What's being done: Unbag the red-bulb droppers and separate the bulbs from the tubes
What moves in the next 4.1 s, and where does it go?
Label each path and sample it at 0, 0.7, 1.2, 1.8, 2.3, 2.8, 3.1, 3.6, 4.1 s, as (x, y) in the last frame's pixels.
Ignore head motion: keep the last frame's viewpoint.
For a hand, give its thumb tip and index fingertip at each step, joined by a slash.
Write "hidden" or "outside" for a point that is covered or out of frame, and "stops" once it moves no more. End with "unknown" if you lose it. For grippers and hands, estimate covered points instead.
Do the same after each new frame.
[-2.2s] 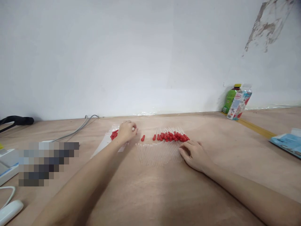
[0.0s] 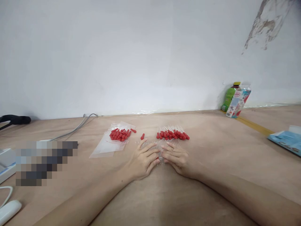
red rubber bulb: (158, 159) (141, 146) (117, 124) hidden hidden hidden hidden hidden hidden
clear dropper tube: (162, 159) (184, 144) (182, 149) (180, 150) hidden hidden hidden hidden hidden
red rubber bulb: (158, 136) (158, 136) (158, 136) (158, 136) (158, 135) (147, 138) (149, 150) (155, 153) (159, 158)
clear dropper tube: (159, 129) (159, 129) (159, 129) (159, 129) (159, 128) (152, 130) (161, 144) (165, 154) (163, 158)
left hand: (158, 160)/(161, 158) (140, 147)/(144, 145) (118, 126)/(115, 121) (125, 123)/(124, 124) (160, 139)/(155, 136) (145, 141)/(144, 141) (145, 154)/(147, 151) (153, 158)/(156, 149) (160, 159)/(162, 157)
right hand: (166, 160)/(160, 157) (188, 148)/(182, 143) (185, 147)/(182, 146) (181, 152)/(179, 144) (183, 148)/(181, 144) (184, 147)/(181, 138) (171, 152)/(167, 138) (167, 156)/(163, 153) (166, 161)/(159, 155)

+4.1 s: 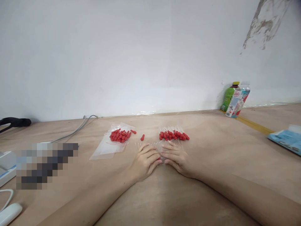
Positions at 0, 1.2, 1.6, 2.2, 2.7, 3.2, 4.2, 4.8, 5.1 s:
red rubber bulb: (159, 159) (123, 123) (121, 129) hidden hidden hidden hidden hidden hidden
clear dropper tube: (163, 159) (184, 142) (182, 151) (180, 152) hidden hidden hidden hidden hidden
red rubber bulb: hidden (161, 136) (161, 136) (161, 136) (160, 133) (150, 147) (158, 155) (157, 157) (153, 159)
clear dropper tube: hidden hidden hidden hidden (161, 126) (161, 141) (162, 155) (162, 157) (165, 158)
left hand: (160, 160)/(162, 158) (123, 126)/(124, 122) (123, 127)/(120, 125) (160, 137)/(158, 133) (159, 133)/(160, 131) (145, 151)/(147, 147) (159, 155)/(162, 152) (158, 158)/(162, 156) (153, 158)/(157, 157)
right hand: (166, 162)/(159, 156) (187, 147)/(185, 145) (182, 148)/(180, 147) (180, 150)/(179, 145) (181, 149)/(180, 145) (174, 151)/(172, 138) (164, 156)/(160, 152) (168, 159)/(160, 156) (177, 159)/(167, 155)

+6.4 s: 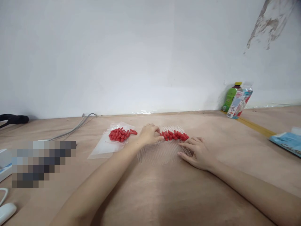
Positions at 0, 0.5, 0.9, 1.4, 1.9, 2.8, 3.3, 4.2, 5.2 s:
red rubber bulb: (163, 135) (164, 134) (154, 137) (153, 155) (157, 158) (155, 161) (126, 127) hidden hidden
clear dropper tube: hidden hidden (162, 129) (164, 153) (162, 158) (160, 162) (193, 144) (192, 152) (193, 155)
red rubber bulb: hidden hidden hidden (155, 137) (155, 137) (155, 137) (155, 137) (156, 136) (151, 156)
clear dropper tube: hidden hidden hidden (156, 130) (156, 130) (156, 130) (156, 130) (157, 130) (162, 154)
left hand: (162, 137)/(158, 133) (167, 136)/(163, 137) (154, 139)/(153, 138) (148, 156)/(149, 153) (158, 160)/(160, 156) (155, 162)/(158, 161) (124, 129)/(127, 126) (159, 135)/(153, 136) (149, 157)/(149, 157)
right hand: (181, 153)/(179, 146) (181, 152)/(180, 145) (183, 149)/(180, 140) (165, 159)/(162, 149) (164, 159)/(160, 158) (167, 163)/(159, 161) (198, 149)/(192, 144) (189, 152)/(188, 149) (163, 157)/(159, 151)

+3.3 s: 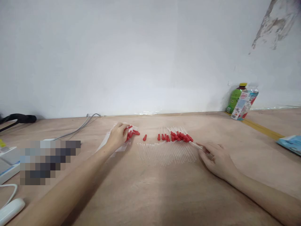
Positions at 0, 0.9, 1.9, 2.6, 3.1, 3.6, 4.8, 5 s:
clear dropper tube: (196, 145) (195, 154) (197, 157) (197, 157) (197, 157) hidden hidden hidden
red rubber bulb: (159, 137) (159, 137) (155, 156) (159, 159) (159, 162) (157, 165) (132, 127) hidden
clear dropper tube: (159, 131) (160, 130) (166, 155) (164, 159) (164, 162) (163, 164) (194, 146) (195, 150)
left hand: (127, 129)/(130, 127) (162, 136)/(156, 137) (152, 158)/(151, 158) (160, 160)/(163, 157) (159, 163)/(163, 161) (157, 165)/(161, 165) (134, 126)/(131, 128) (146, 130)/(144, 130)
right hand: (201, 151)/(196, 145) (192, 153)/(191, 150) (166, 158)/(161, 152) (165, 161)/(159, 154) (168, 163)/(159, 160) (174, 165)/(163, 161) (198, 149)/(195, 148) (195, 150)/(192, 148)

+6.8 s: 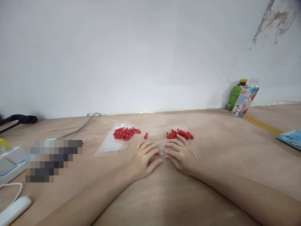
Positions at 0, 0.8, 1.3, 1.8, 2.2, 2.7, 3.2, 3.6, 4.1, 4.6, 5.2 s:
red rubber bulb: (157, 154) (159, 159) (146, 149) (126, 122) hidden hidden hidden hidden hidden hidden hidden
clear dropper tube: (164, 154) (164, 160) (184, 154) (198, 143) (197, 151) hidden hidden hidden hidden hidden hidden
red rubber bulb: hidden (167, 135) (167, 135) (167, 135) (167, 135) (167, 135) (158, 128) (151, 144) (153, 152) (159, 155) (148, 152)
clear dropper tube: hidden hidden hidden hidden hidden hidden (160, 121) (162, 142) (163, 152) (162, 155) (172, 151)
left hand: (159, 159)/(161, 151) (160, 161)/(163, 160) (144, 150)/(149, 147) (129, 125)/(127, 123) (138, 122)/(136, 123) (170, 133)/(164, 136) (158, 131)/(156, 136) (147, 148)/(148, 148) (156, 155)/(157, 148) (159, 157)/(162, 155) (149, 153)/(151, 153)
right hand: (167, 155)/(162, 152) (171, 161)/(162, 157) (192, 157)/(184, 150) (205, 146)/(203, 145) (199, 148)/(196, 146) (199, 148)/(194, 144) (201, 146)/(198, 138) (171, 150)/(166, 138) (166, 153)/(162, 150) (165, 157)/(159, 154) (180, 154)/(171, 151)

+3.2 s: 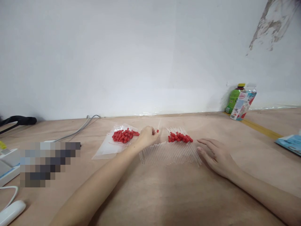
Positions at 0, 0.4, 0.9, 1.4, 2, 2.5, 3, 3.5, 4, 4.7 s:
red rubber bulb: (157, 131) (149, 147) (152, 155) (157, 159) (146, 156) (123, 124) hidden hidden hidden hidden
clear dropper tube: (159, 124) (161, 145) (162, 156) (161, 159) (171, 154) (176, 147) hidden hidden hidden hidden
red rubber bulb: hidden hidden hidden hidden (169, 138) (169, 138) (169, 138) (172, 137) (152, 146) (157, 158)
clear dropper tube: hidden hidden hidden hidden hidden hidden hidden hidden (164, 143) (165, 159)
left hand: (157, 133)/(155, 138) (146, 151)/(147, 151) (155, 159)/(156, 151) (158, 160)/(160, 158) (148, 156)/(150, 156) (125, 126)/(123, 124) (150, 128)/(148, 128) (177, 131)/(170, 137) (153, 148)/(149, 148) (159, 161)/(160, 156)
right hand: (200, 149)/(197, 142) (170, 154)/(165, 142) (165, 156)/(161, 153) (164, 161)/(158, 158) (179, 158)/(170, 154) (181, 150)/(177, 149) (173, 155)/(173, 150) (178, 149)/(177, 149) (177, 150)/(176, 135) (171, 160)/(167, 157)

